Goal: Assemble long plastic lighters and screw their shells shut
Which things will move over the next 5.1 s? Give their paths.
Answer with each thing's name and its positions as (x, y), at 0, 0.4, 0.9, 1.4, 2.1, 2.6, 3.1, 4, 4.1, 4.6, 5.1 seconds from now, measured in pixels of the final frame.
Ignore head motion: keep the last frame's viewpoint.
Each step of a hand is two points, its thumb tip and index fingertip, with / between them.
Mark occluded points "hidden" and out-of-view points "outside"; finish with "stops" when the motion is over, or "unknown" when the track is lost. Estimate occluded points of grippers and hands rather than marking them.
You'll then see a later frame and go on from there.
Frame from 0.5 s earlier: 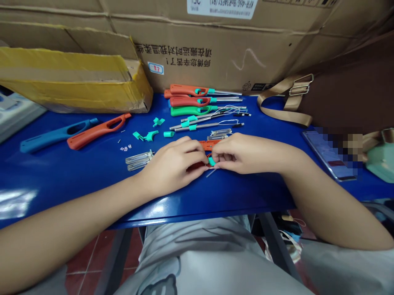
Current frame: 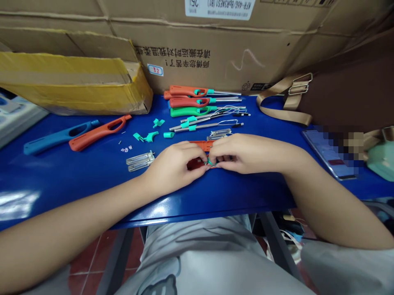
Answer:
tiny white plastic part: hidden hidden hidden hidden hidden hidden hidden (125, 148) (125, 147) (122, 143) (164, 141)
left hand: (208, 166)/(209, 164) (207, 166)/(215, 159) (208, 166)/(216, 160) (207, 166)/(214, 163) (203, 170)/(215, 165) (178, 160)/(184, 155) unknown
right hand: (223, 164)/(220, 170) (235, 157)/(230, 162) (226, 163)/(224, 165) (217, 164)/(219, 164) (214, 165)/(221, 166) (216, 165)/(225, 166) (216, 165)/(225, 165) (215, 165)/(224, 165) (216, 165)/(225, 166) (216, 164)/(225, 165) (205, 159)/(214, 161)

